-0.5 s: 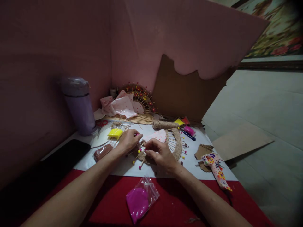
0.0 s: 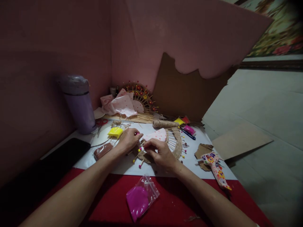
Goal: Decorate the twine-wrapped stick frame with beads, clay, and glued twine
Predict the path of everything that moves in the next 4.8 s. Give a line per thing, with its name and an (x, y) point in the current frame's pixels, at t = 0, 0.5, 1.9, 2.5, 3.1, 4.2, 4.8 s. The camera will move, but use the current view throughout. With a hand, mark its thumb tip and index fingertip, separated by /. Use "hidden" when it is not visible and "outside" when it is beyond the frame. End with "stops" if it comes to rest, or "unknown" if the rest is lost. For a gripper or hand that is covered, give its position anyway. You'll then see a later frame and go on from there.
right hand: (148, 150)/(143, 150) (144, 152)/(143, 153) (146, 155)/(141, 153) (148, 154)/(144, 153) (146, 156)/(143, 155) (145, 156)/(141, 154) (168, 143)/(162, 138)

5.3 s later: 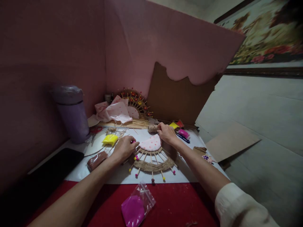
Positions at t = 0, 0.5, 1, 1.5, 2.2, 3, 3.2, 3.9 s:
spool of jute twine: (157, 129) (157, 119) (161, 120) (166, 120) stops
left hand: (137, 143)/(137, 144) (137, 143)/(136, 144) (136, 143)/(136, 145) (138, 142)/(137, 144) (142, 144)/(140, 148) (145, 141)/(143, 145) (150, 143)/(149, 139) (150, 144)/(148, 146)
right hand: (159, 130)/(158, 128) (158, 122)/(158, 118) (162, 120)/(162, 116) (177, 146)/(177, 148) (168, 138)/(166, 136) (173, 150)/(173, 154) (164, 147)/(163, 150) (158, 175)/(158, 174)

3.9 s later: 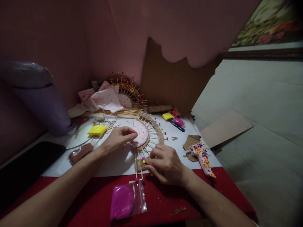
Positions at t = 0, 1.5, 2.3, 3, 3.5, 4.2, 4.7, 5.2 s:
small lump of magenta clay: hidden (145, 146) (139, 138) (136, 136) (135, 135) (139, 139) (143, 144) (143, 145)
left hand: (139, 134)/(137, 136) (150, 146)/(147, 147) (140, 136)/(141, 137) (138, 134)/(138, 134) (137, 133)/(138, 133) (141, 139)/(142, 136) (145, 145)/(143, 145) (144, 144)/(142, 146)
right hand: (147, 166)/(147, 165) (154, 151)/(149, 144) (189, 131)/(183, 136) (244, 123)/(232, 142) unknown

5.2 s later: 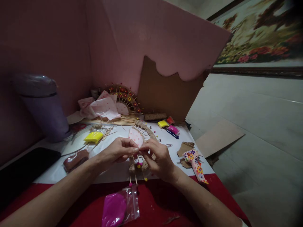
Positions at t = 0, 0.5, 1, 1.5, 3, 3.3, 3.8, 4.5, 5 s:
twine-wrapped semicircular stick frame: (143, 139) (143, 139) (143, 139) (143, 139) (143, 139) (143, 139) (143, 139) (144, 148) (142, 148)
tiny magenta clay ball: hidden hidden hidden (147, 150) (142, 151) (143, 153) (154, 147) (147, 161) (142, 165)
left hand: (139, 150)/(138, 152) (141, 150)/(139, 151) (142, 151)/(139, 150) (139, 143)/(138, 143) (142, 149)/(141, 151) (143, 151)/(142, 152) (138, 137)/(133, 146) (136, 142)/(132, 147) (136, 144)/(133, 148)
right hand: (142, 152)/(139, 153) (142, 154)/(140, 153) (142, 154)/(140, 154) (153, 146)/(148, 152) (145, 151)/(144, 151) (149, 147)/(145, 151) (157, 139)/(153, 149) (147, 161)/(147, 160) (145, 169)/(144, 171)

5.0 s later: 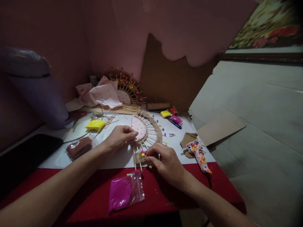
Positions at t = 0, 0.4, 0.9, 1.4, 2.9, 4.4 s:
tiny magenta clay ball: (145, 153) (145, 153) (144, 153) (144, 153) (144, 154) (157, 149)
right hand: (148, 157)/(148, 158) (148, 157)/(147, 159) (145, 157)/(145, 157) (148, 155)/(146, 158) (152, 162)/(144, 158) (157, 165)/(149, 159)

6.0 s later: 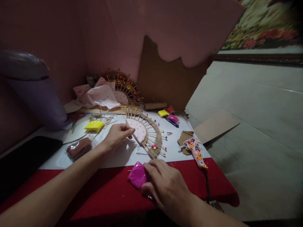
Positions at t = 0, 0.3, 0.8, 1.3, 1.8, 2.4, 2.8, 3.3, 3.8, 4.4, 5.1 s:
twine-wrapped semicircular stick frame: (147, 132) (144, 133) (145, 138) (145, 144) (147, 125) stops
zip bag of magenta clay: (139, 176) (137, 170) (94, 123) (92, 134) stops
left hand: (138, 130)/(133, 134) (132, 122)/(129, 128) unknown
right hand: (144, 185)/(142, 171) (142, 171)/(141, 169) (95, 123)/(102, 125) (122, 113)/(120, 116) (141, 140)/(141, 137) (145, 141)/(143, 141) (145, 140)/(144, 141) (146, 139)/(143, 140) (146, 140)/(143, 141) (143, 142)/(141, 143) (156, 129)/(158, 130)

